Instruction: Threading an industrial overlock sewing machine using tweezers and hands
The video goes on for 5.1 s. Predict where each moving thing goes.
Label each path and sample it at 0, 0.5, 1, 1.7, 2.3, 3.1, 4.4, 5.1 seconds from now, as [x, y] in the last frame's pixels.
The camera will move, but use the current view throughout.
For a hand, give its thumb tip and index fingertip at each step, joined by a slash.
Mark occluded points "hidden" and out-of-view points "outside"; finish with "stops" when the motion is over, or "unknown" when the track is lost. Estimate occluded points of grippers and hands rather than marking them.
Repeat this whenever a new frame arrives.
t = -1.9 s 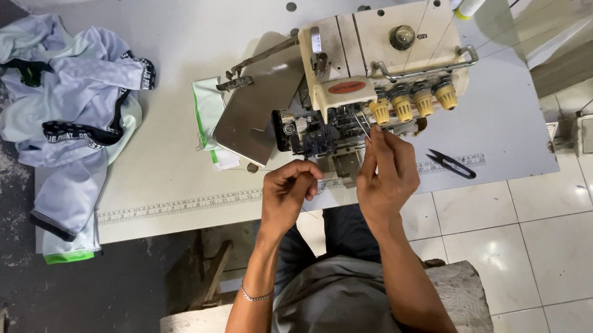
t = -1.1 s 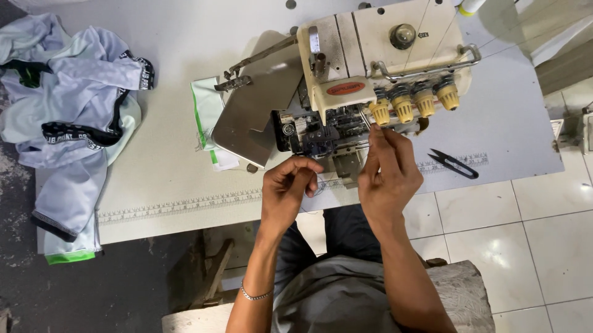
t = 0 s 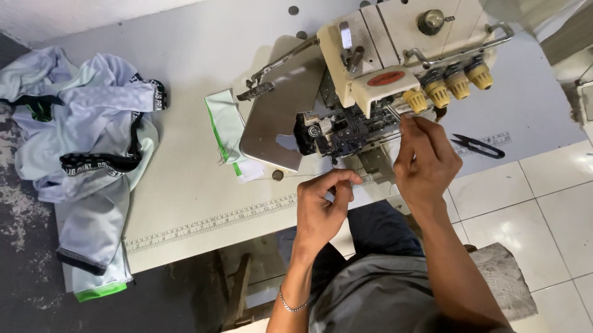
metal tweezers: [398, 118] [390, 133] [371, 180] [380, 188] [386, 230] [410, 168] [531, 107] [531, 107]
black thread snips: [479, 146] [479, 146] [479, 146] [479, 146] [479, 146] [479, 146] [479, 144] [402, 177]
thin sewing thread: [359, 181] [357, 184] [336, 213] [346, 190] [362, 181] [368, 180] [360, 169] [367, 167]
left hand: [343, 183]/[361, 183] [343, 186]/[357, 188] [321, 215]/[335, 220] [340, 218]/[351, 211] [372, 138]/[361, 138] [371, 197]/[373, 194] [340, 165]/[357, 168] [362, 168]/[362, 177]
right hand: [408, 125]/[399, 123] [393, 136]/[385, 132] [371, 183]/[368, 176] [356, 174]/[346, 166] [374, 209]/[368, 197] [371, 175]/[372, 169] [466, 140]/[473, 131] [399, 172]/[395, 169]

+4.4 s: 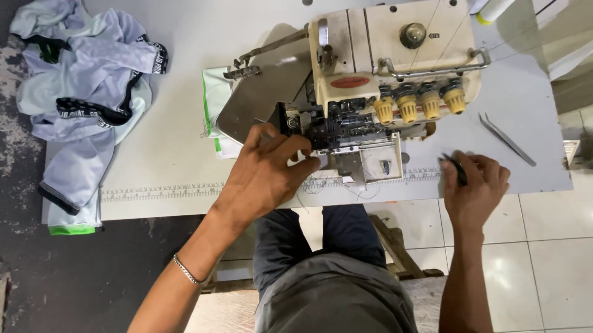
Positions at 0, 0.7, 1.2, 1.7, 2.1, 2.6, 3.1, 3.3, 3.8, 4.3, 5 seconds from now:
metal tweezers: [508, 141] [508, 141] [508, 141] [508, 141] [508, 141] [510, 132] [543, 117] [488, 155] [365, 173] [369, 173] [370, 173]
black thread snips: [457, 168] [365, 182] [352, 174] [353, 181] [442, 170] [475, 148] stops
thin sewing thread: [317, 163] [321, 162] [324, 159] [328, 164] [325, 158] [342, 153] [342, 155] [350, 152] [350, 154] stops
left hand: [300, 155]/[313, 162] [315, 162]/[315, 170] [313, 156]/[316, 165] [313, 160]/[318, 169] [324, 162]/[323, 155] [334, 156]/[334, 147] [332, 161]/[334, 151] [340, 158]/[344, 147] [346, 162]/[349, 153] [350, 163]/[355, 156] [352, 164]/[351, 156]
right hand: [444, 162]/[455, 154] [363, 177]/[360, 173] [332, 180]/[346, 164] [331, 184]/[341, 172] [428, 161]/[430, 154] [515, 140]/[513, 132] [550, 131]/[544, 124] [484, 159]/[479, 159] [367, 188]/[364, 180] [373, 187]/[373, 180] [374, 189]/[374, 183]

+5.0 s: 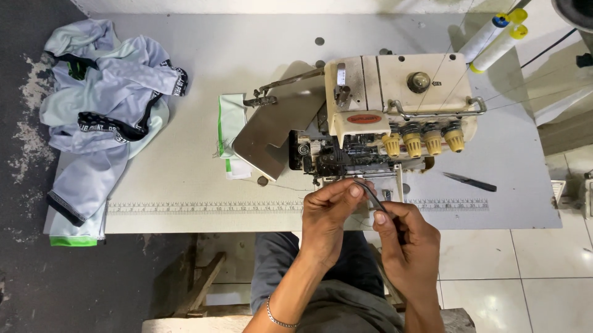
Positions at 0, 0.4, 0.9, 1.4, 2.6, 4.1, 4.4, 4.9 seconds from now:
metal tweezers: [375, 200] [379, 192] [364, 161] [368, 159] [368, 155] [362, 156] [363, 165] [362, 166]
thin sewing thread: [359, 183] [358, 170] [345, 147] [359, 156] [360, 152] [351, 160] [355, 161] [357, 160]
left hand: [359, 191]/[359, 183] [351, 186]/[345, 162] [335, 149]/[322, 145] [361, 156]/[338, 163] [360, 152]/[336, 162] [353, 165]/[335, 176] [357, 162]/[340, 165] [354, 161]/[335, 167]
right hand: [379, 215]/[378, 210] [386, 207]/[388, 201] [373, 169]/[370, 169] [378, 165]/[372, 166] [378, 163]/[367, 158] [374, 165]/[376, 164] [366, 170]/[370, 168] [367, 172]/[366, 169]

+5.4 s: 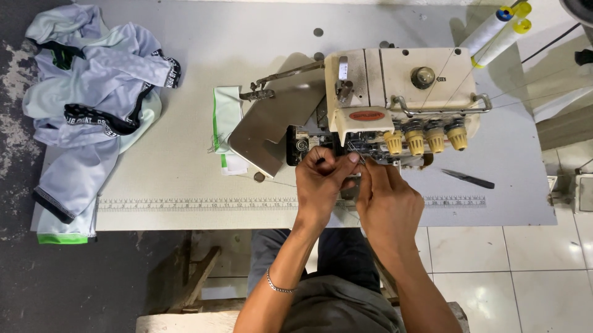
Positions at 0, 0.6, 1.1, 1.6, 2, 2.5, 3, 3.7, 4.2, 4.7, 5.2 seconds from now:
metal tweezers: [364, 163] [366, 161] [359, 151] [363, 163] [381, 174] [374, 175] [366, 169] [360, 160] [371, 171] [411, 213] [442, 216]
thin sewing thread: [357, 156] [356, 155] [352, 148] [304, 146] [342, 141] [341, 138] [338, 138] [339, 137] [337, 138] stops
left hand: [357, 156]/[336, 164] [358, 154]/[337, 163] [352, 147]/[333, 159] [296, 148]/[293, 146] [342, 142]/[332, 136] [339, 139]/[337, 138] [337, 143]/[336, 135] [336, 142]/[336, 134] [332, 143]/[332, 137] stops
right hand: [367, 168]/[367, 163] [365, 165]/[369, 160] [363, 161]/[364, 153] [374, 176]/[380, 182] [383, 184]/[385, 181] [376, 180]/[376, 177] [366, 171]/[367, 168] [364, 166]/[363, 166] [372, 175]/[373, 163] [445, 249]/[413, 193] [428, 204]/[414, 208]

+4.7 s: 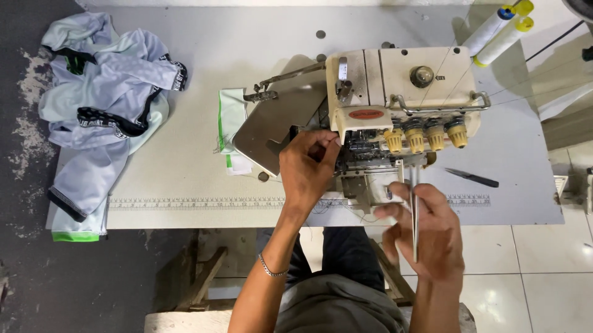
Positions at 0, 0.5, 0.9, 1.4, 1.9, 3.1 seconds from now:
metal tweezers: [414, 211] [445, 215] [404, 176] [383, 159] [382, 159] [394, 169]
right hand: [448, 246]/[416, 191] [432, 203]/[418, 206] [387, 174]/[388, 166] [372, 145]/[357, 150] [370, 140]/[354, 144] [381, 156]/[376, 151]

